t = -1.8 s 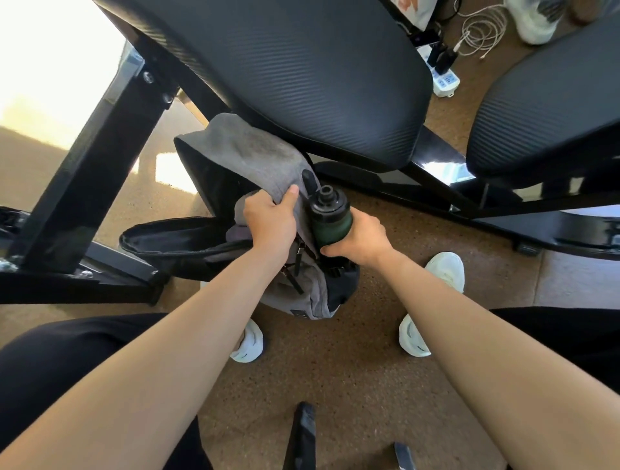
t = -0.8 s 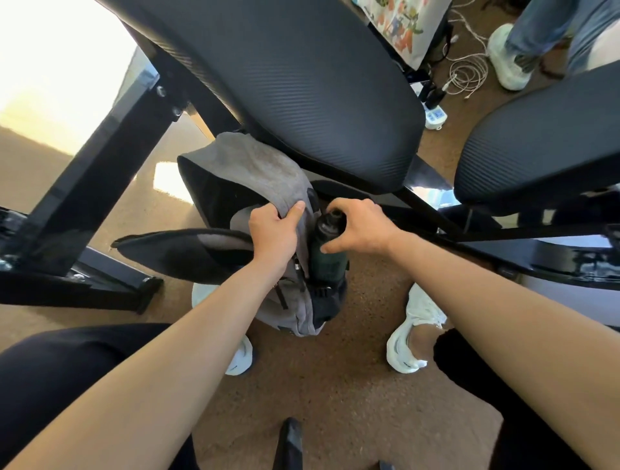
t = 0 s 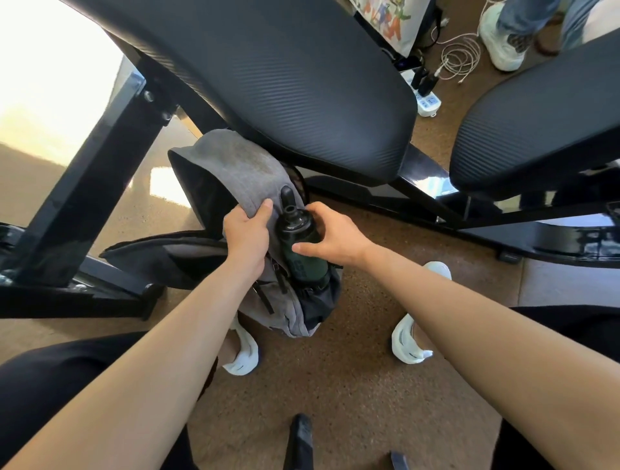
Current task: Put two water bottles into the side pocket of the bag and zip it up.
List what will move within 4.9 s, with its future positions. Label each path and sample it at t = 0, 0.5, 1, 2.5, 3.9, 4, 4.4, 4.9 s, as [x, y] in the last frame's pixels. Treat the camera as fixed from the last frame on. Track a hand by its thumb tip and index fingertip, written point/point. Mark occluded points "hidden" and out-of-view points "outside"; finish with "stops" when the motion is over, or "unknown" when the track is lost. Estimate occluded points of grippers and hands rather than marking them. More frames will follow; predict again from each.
dark green water bottle with black cap: [303, 247] [298, 243] [299, 245] [251, 220] [303, 295] [302, 297] [301, 310] [319, 301]
grey and black backpack: [244, 235] [248, 234] [254, 235] [226, 227] [216, 233] [216, 234] [218, 233] [224, 233]
left hand: [269, 199]/[269, 197] [258, 193]/[259, 188] [297, 219]/[275, 194] [224, 170]/[235, 184] [201, 175]/[221, 180] [203, 176]/[222, 180] [203, 175]/[219, 178] [222, 182]/[237, 184]
right hand: [291, 249]/[301, 211] [285, 240]/[300, 196] [346, 242]/[344, 234] [257, 254]/[268, 217] [332, 281]/[290, 268] [331, 286]/[292, 271] [330, 307]/[300, 283] [343, 307]/[322, 273]

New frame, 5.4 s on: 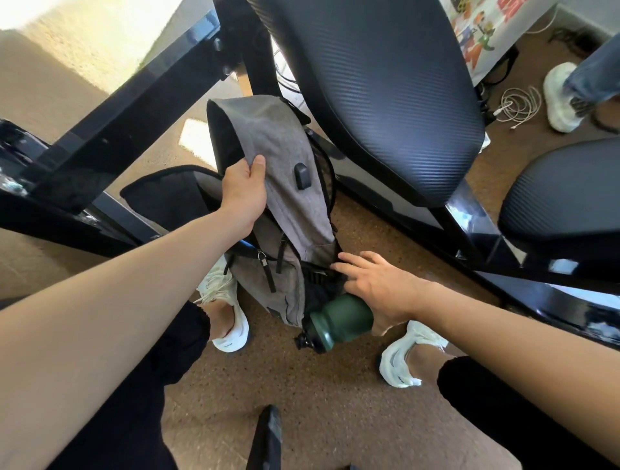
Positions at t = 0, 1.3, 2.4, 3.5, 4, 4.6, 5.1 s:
dark green water bottle with black cap: [344, 318] [335, 233] [323, 242] [330, 238] [327, 236] [328, 237] [332, 232]
grey and black backpack: [263, 213] [268, 217] [272, 215] [289, 216] [282, 215] [287, 216] [289, 212]
left hand: [259, 153]/[270, 167] [277, 167]/[288, 180] [296, 158]/[292, 181] [332, 225]/[316, 178] [324, 216]/[306, 172] [324, 220]/[306, 176] [337, 221]/[316, 177]
right hand: [371, 333]/[344, 291] [329, 260]/[334, 233] [303, 238]/[331, 207] [343, 238]/[349, 218] [338, 273]/[335, 273] [342, 272]/[339, 274] [346, 258]/[350, 258]

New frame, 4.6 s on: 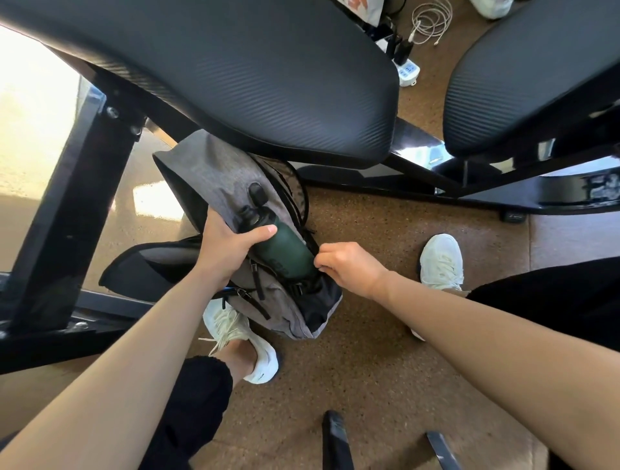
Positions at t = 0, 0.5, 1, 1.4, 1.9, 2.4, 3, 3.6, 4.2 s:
dark green water bottle with black cap: [280, 245] [281, 240] [281, 243] [282, 245] [285, 243] [311, 246] [314, 258] [379, 247] [379, 247]
grey and black backpack: [242, 240] [242, 237] [242, 238] [242, 239] [242, 239] [244, 239] [245, 240] [243, 241] [278, 264]
left hand: [275, 228]/[242, 195] [285, 225]/[251, 191] [279, 226]/[247, 192] [281, 227]/[249, 193] [288, 230]/[252, 197] [237, 195]/[250, 206] [236, 187]/[249, 202] [274, 199]/[284, 217] [286, 377]/[284, 292]
right hand: [322, 265]/[321, 269] [319, 251]/[322, 249] [327, 271]/[325, 259] [325, 268]/[314, 257] [317, 260]/[315, 251] [280, 227]/[304, 210] [292, 261]/[296, 237] [283, 180]/[292, 167] [301, 193]/[294, 184]

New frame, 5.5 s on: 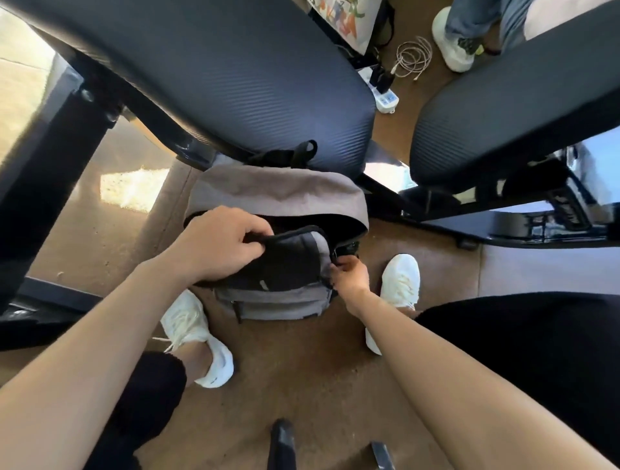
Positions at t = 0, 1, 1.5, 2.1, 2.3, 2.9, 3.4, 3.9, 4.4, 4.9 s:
left hand: [262, 241]/[274, 245] [345, 228]/[337, 199] [350, 177]/[340, 189] [305, 165]/[306, 185] [207, 118]/[224, 133] [332, 197]/[320, 190] [339, 199]/[326, 199] [323, 196]/[309, 202] [240, 177]/[231, 184] [205, 190]/[196, 201]
right hand: [329, 267]/[335, 262] [349, 190]/[359, 215] [366, 205]/[363, 195] [347, 205]/[359, 207] [365, 209]/[371, 208] [343, 195]/[347, 192] [345, 193]/[353, 205] [342, 194]/[349, 206] [349, 190]/[349, 193] [266, 199]/[270, 192]

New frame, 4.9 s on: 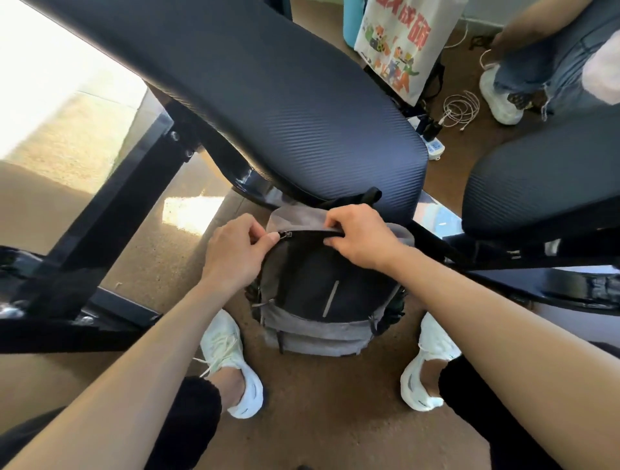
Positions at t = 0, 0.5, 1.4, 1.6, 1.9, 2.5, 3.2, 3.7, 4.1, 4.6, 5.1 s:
left hand: [274, 229]/[265, 239] [254, 257]/[254, 267] [256, 294]/[251, 305] [245, 295]/[229, 298] [272, 292]/[274, 297] [273, 300]/[276, 318] [269, 246]/[275, 254] [350, 263]/[359, 228] [353, 249]/[357, 227] [351, 237]/[359, 226] [352, 243]/[360, 229]
right hand: [325, 241]/[330, 235] [279, 261]/[278, 228] [278, 243]/[280, 238] [283, 244]/[280, 223] [322, 250]/[315, 237] [325, 255]/[321, 246] [338, 253]/[324, 226] [387, 300]/[386, 299] [375, 315]/[369, 317] [392, 299]/[384, 311] [418, 249]/[408, 265]

